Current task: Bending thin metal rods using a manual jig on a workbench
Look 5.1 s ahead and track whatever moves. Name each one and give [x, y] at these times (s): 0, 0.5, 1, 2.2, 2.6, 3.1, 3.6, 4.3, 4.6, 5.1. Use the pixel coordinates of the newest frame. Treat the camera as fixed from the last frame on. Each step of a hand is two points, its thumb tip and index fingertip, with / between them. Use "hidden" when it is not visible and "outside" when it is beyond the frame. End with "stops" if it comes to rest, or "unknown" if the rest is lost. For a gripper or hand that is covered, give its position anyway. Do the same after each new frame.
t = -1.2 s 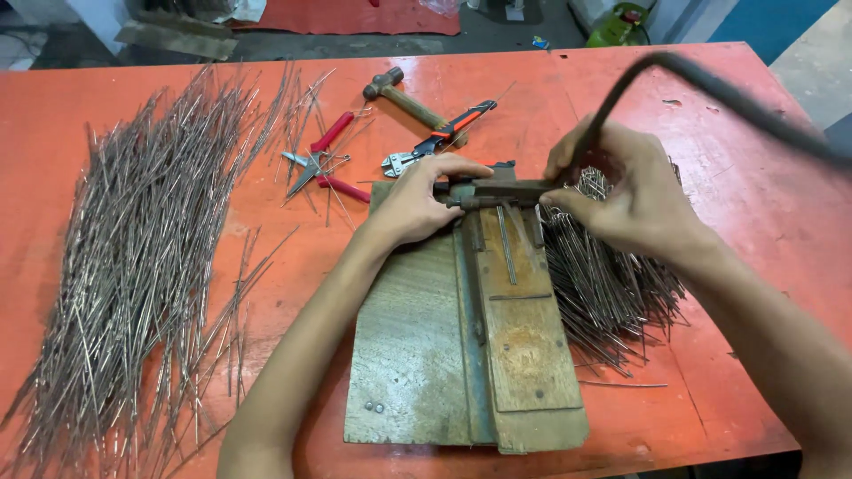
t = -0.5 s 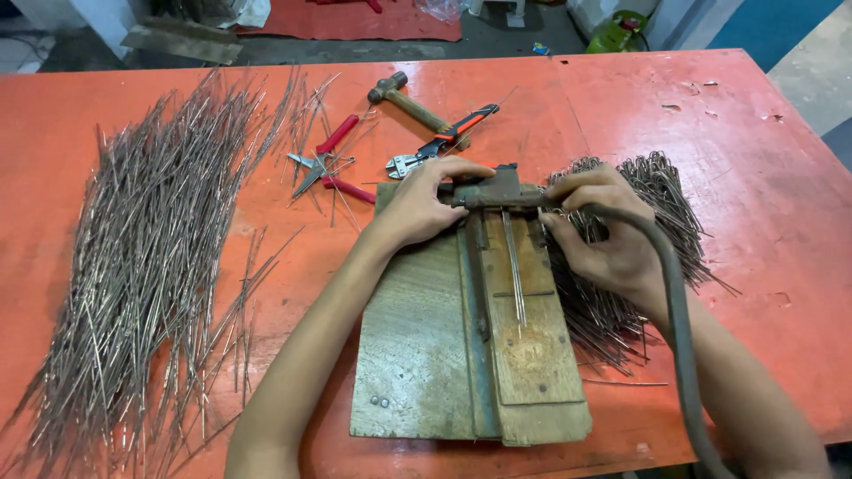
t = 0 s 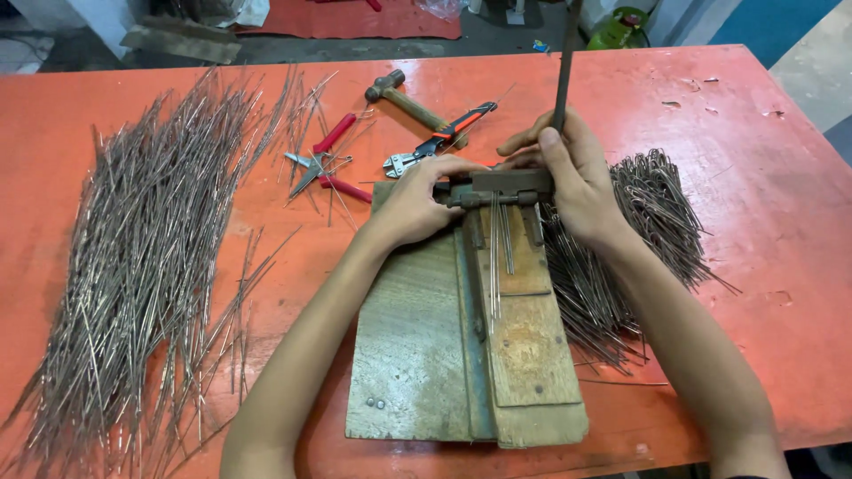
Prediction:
bent metal lever handle of the jig: [568, 47] [533, 32] [504, 54] [499, 100] stops
small bunch of thin metal rods: [495, 253] [495, 253] [495, 253] [494, 249] [494, 244] [492, 236] [494, 223] [496, 208] [506, 188] [628, 115]
left hand: [468, 210]/[491, 171] [463, 215]/[489, 172] [461, 218]/[473, 165] [503, 336]/[500, 218] [502, 326]/[499, 234] [496, 317]/[497, 240] [486, 293]/[492, 241] [480, 285]/[494, 207] [480, 253]/[487, 197] [474, 239]/[480, 190]
right hand: [545, 130]/[529, 137] [530, 136]/[521, 156] [520, 161]/[523, 191] [519, 178]/[505, 177] [509, 190]/[497, 186] [509, 181]/[497, 179] [514, 175]/[505, 162] [518, 174]/[507, 147] [531, 152]/[527, 129] [658, 80]/[663, 57]

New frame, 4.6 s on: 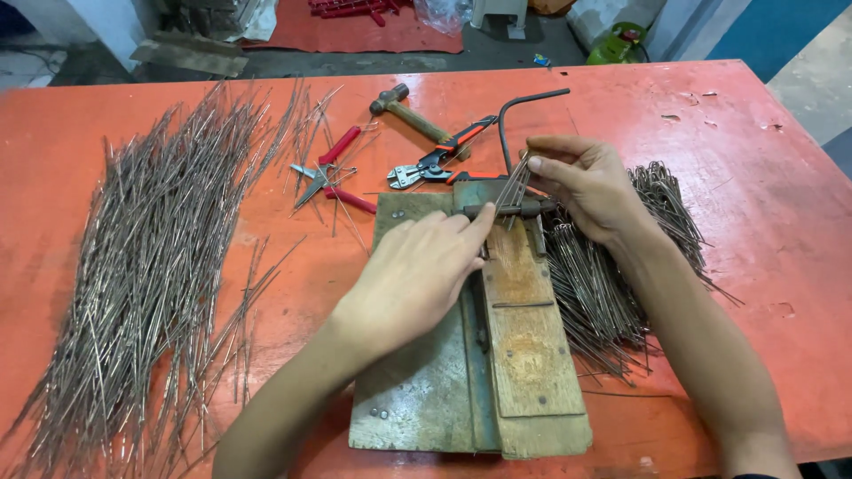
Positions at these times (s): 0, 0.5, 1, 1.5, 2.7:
small bunch of thin metal rods: [509, 200] [627, 130] hidden hidden hidden
left hand: [483, 264]/[490, 209] [477, 250]/[483, 201] [479, 247]/[487, 203] [477, 250]/[486, 202] [309, 194]/[269, 163]
right hand: [533, 164]/[529, 142] [656, 95]/[661, 73] [635, 175]/[618, 160] [632, 190]/[611, 176] [529, 247]/[516, 192]

